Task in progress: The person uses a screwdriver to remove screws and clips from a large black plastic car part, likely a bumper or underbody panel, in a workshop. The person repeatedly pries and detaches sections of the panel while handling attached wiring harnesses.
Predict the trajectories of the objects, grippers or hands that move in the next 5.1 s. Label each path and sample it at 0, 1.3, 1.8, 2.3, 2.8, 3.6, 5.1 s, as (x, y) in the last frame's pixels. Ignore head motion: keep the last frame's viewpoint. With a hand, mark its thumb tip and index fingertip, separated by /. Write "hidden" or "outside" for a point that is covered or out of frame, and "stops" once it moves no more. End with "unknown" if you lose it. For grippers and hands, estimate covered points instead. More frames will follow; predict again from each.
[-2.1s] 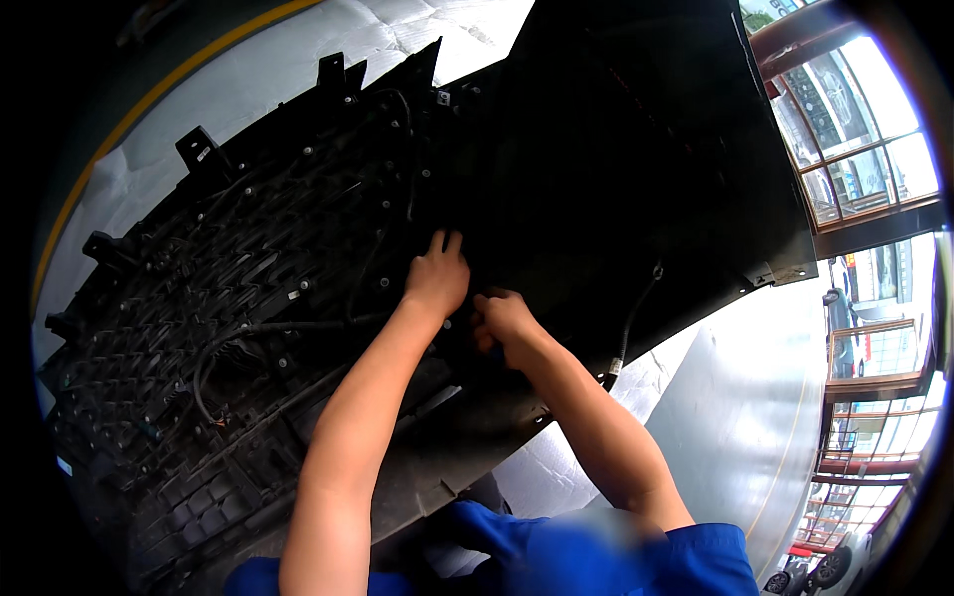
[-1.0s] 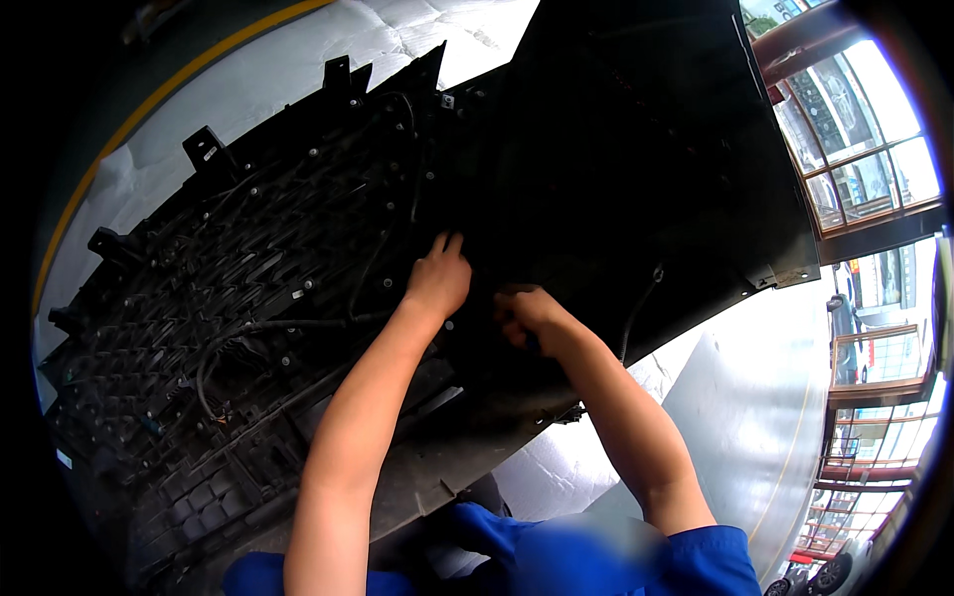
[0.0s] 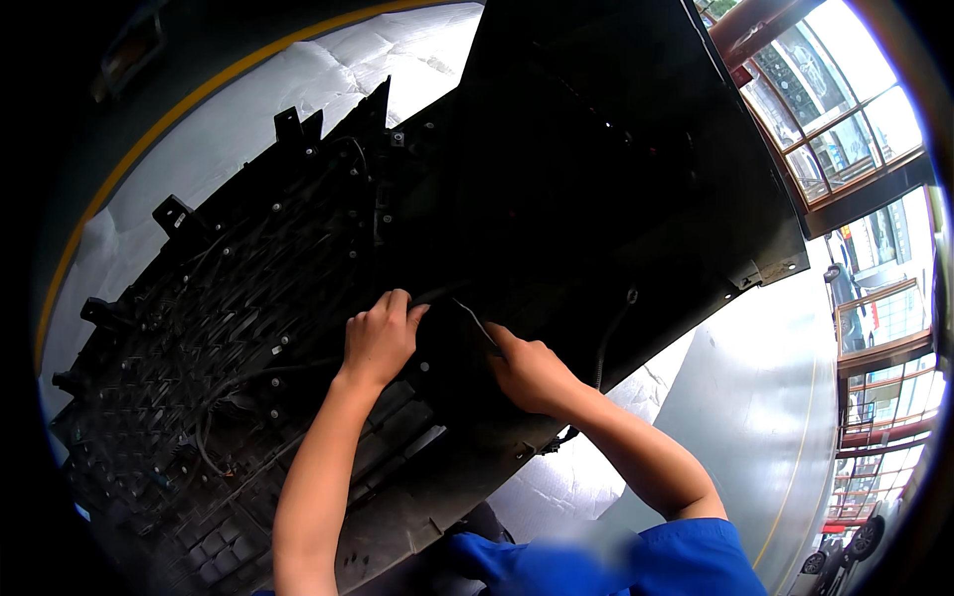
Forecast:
blue-handled pry tool: (484, 332) (626, 282) (630, 258) (628, 268) (622, 266) (490, 394) (432, 101)
black wiring harness: (422, 299) (505, 265) (472, 269) (495, 284) (497, 315) (425, 379) (266, 319)
left hand: (420, 306)/(404, 306) (486, 267)/(484, 279) (457, 274)/(443, 281) (477, 293)/(465, 304) (479, 330)/(467, 344) (314, 430)/(311, 409) (168, 366)/(160, 362)
right hand: (491, 360)/(488, 330) (643, 306)/(641, 305) (649, 275)/(646, 274) (640, 277)/(639, 271) (630, 275)/(626, 270) (506, 389)/(522, 362) (429, 113)/(438, 105)

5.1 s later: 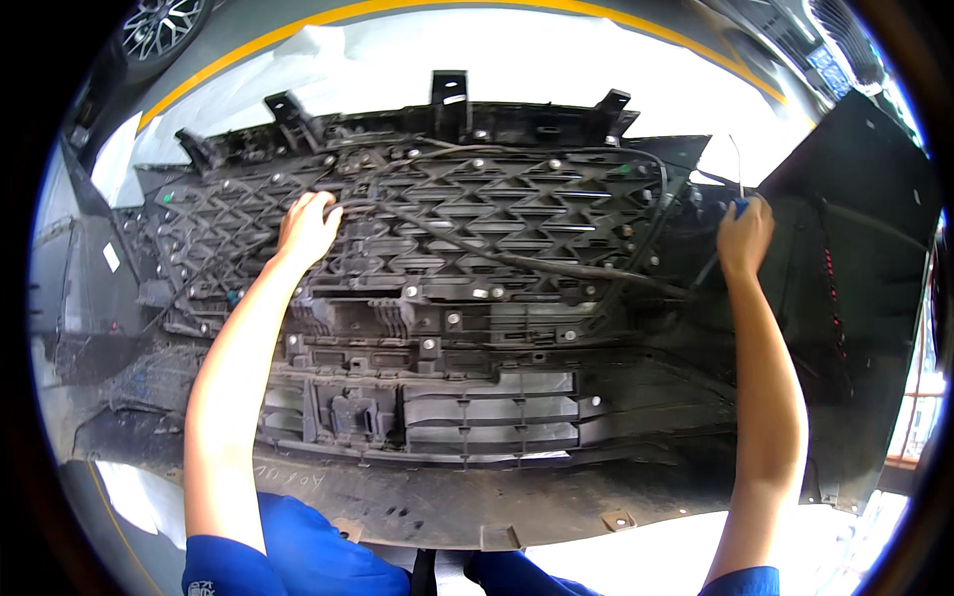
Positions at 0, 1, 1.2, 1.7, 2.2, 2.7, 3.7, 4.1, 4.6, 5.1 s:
blue-handled pry tool: (741, 194) (245, 573) (258, 563) (251, 555) stops
green-handled screwdriver: hidden (251, 585) (251, 585) (255, 576) hidden (202, 354) (256, 321) (242, 328) (234, 333) (228, 356)
black wiring harness: (477, 250) hidden hidden (448, 264) stops
left hand: (337, 211)/(329, 201) (253, 537)/(260, 532) (269, 547)/(268, 552) (312, 580)/(302, 570) (187, 532)/(162, 508) (218, 395)/(216, 385) (312, 344)/(313, 329) (313, 335)/(313, 331) (312, 333)/(313, 331) (316, 333)/(321, 329)
right hand: (732, 202)/(742, 201) (260, 562)/(242, 550) (278, 549)/(262, 541) (280, 558)/(268, 547) (198, 548)/(191, 503) (250, 266)/(265, 261) (256, 287)/(272, 267) (244, 302)/(254, 278) (236, 323)/(242, 300) (235, 349)/(233, 330)

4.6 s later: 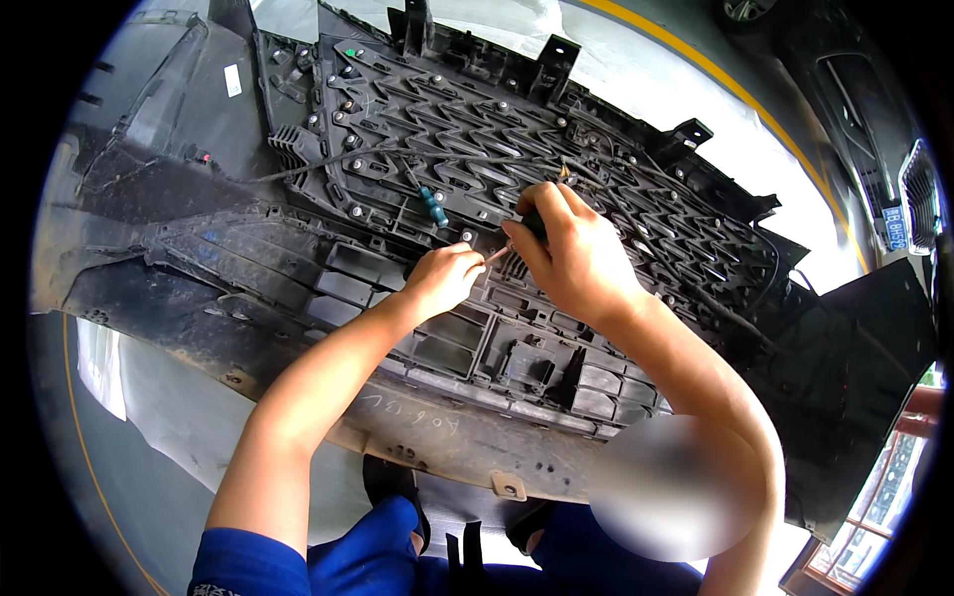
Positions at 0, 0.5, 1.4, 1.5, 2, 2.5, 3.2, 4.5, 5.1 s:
green-handled screwdriver: (517, 240) (494, 258) (500, 251) (500, 251) (492, 260) (482, 268) (474, 254) (483, 266) hidden
left hand: (479, 268)/(477, 266) (481, 270)/(483, 268) (487, 272)/(486, 268) (488, 272)/(486, 269) (486, 275)/(480, 276) (490, 276)/(487, 276) (496, 273)/(496, 269) (489, 275)/(485, 272) (488, 262)/(492, 259)
right hand: (511, 230)/(529, 211) (500, 255)/(512, 235) (513, 246)/(519, 227) (513, 246)/(520, 225) (510, 263)/(508, 243) (495, 265)/(536, 258) (474, 266)/(476, 239) (521, 274)/(477, 250) (498, 266)/(478, 247)

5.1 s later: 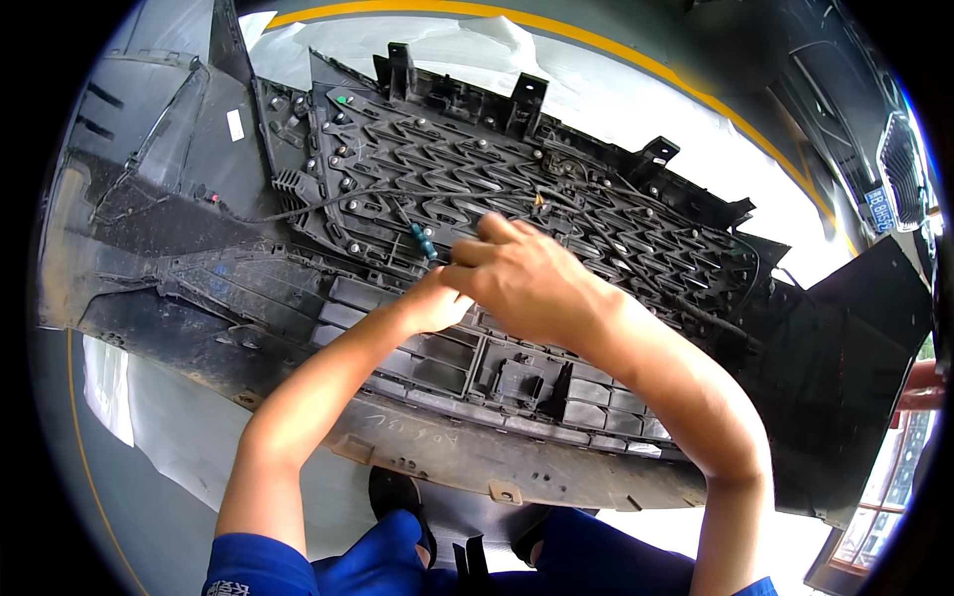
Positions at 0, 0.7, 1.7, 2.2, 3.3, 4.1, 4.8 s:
green-handled screwdriver: hidden hidden (666, 329) (665, 336) (652, 330) (648, 330) (650, 344)
left hand: (482, 287)/(485, 285) (477, 294)/(474, 284) (581, 345)/(582, 336) (593, 340)/(591, 334) (612, 342)/(608, 340) (623, 343)/(613, 335) (619, 344)/(612, 339)
right hand: (485, 286)/(467, 270) (484, 279)/(506, 264) (687, 337)/(692, 318) (692, 342)/(697, 325) (664, 354)/(656, 339) (656, 337)/(671, 334) (666, 347)/(670, 336)

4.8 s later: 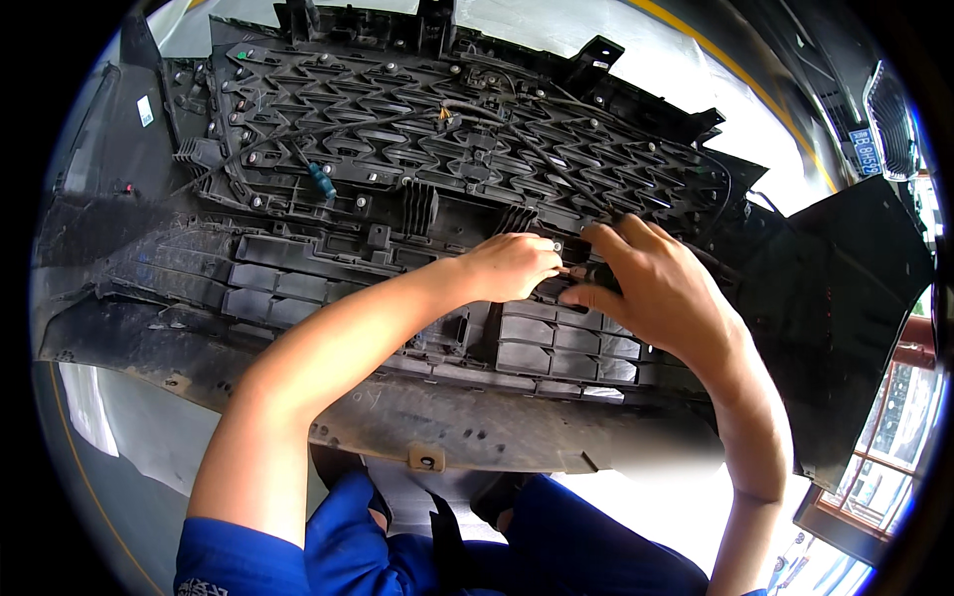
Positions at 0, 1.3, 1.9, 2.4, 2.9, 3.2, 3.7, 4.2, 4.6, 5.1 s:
blue-handled pry tool: hidden (222, 473) (222, 473) (222, 473) (222, 473) (222, 473) (184, 467) (124, 450) (188, 279) (156, 306)
green-handled screwdriver: (581, 273) (585, 257) (621, 293) (297, 382) (269, 471) (215, 457) stops
left hand: (556, 273)/(547, 267) (538, 273)/(523, 257) (481, 294)/(467, 288) (209, 503)/(208, 503) (196, 473)/(194, 468) (206, 483)/(198, 479) (181, 475)/(173, 469) unknown
right hand: (605, 275)/(608, 261) (612, 276)/(611, 248) (697, 249)/(709, 212) (290, 292)/(300, 289) (294, 483)/(291, 475) (243, 472)/(236, 463) (258, 486)/(261, 481) (159, 487)/(143, 454) (190, 301)/(198, 279) (156, 317)/(167, 307)

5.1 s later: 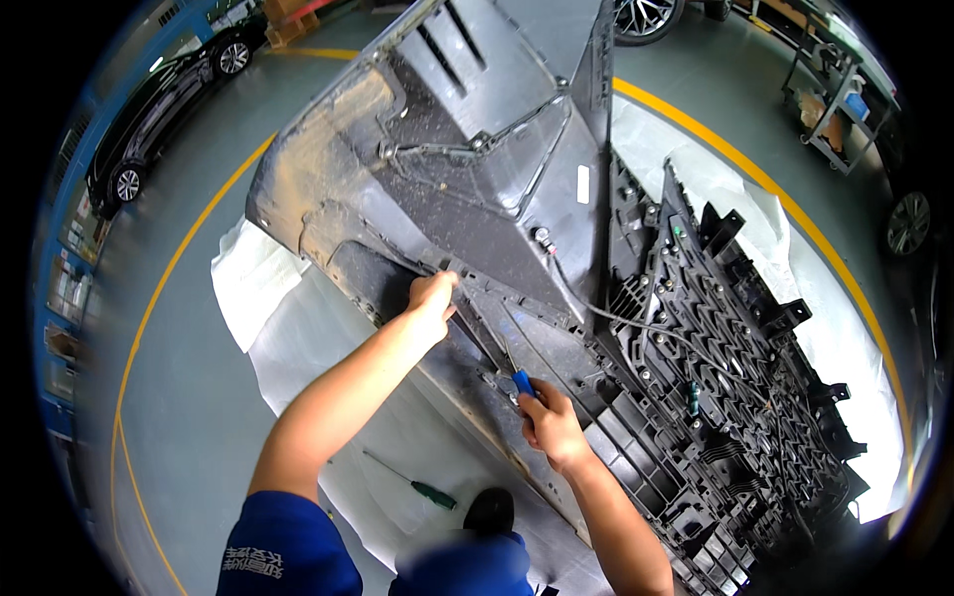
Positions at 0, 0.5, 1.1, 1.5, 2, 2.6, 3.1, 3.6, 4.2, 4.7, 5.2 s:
blue-handled pry tool: (519, 377) (503, 364) (500, 356) (493, 354) (484, 360) (488, 348) (482, 351) (481, 349) (501, 348) (514, 341) (509, 352)
left hand: (455, 279)/(450, 277) (459, 279)/(450, 279) (456, 268)/(438, 288) (452, 266)/(435, 288) (447, 268)/(430, 290) (471, 261)/(450, 256) (462, 261)/(442, 261) (461, 260)/(441, 258) (464, 263)/(446, 266) stops
right hand: (525, 393)/(522, 384) (504, 375)/(498, 385) (502, 366)/(498, 383) (492, 366)/(489, 376) (477, 379)/(499, 361) (489, 359)/(492, 337) (478, 384)/(485, 345) (473, 366)/(480, 346) (499, 355)/(500, 341) (510, 343)/(512, 325) (508, 328)/(503, 321)

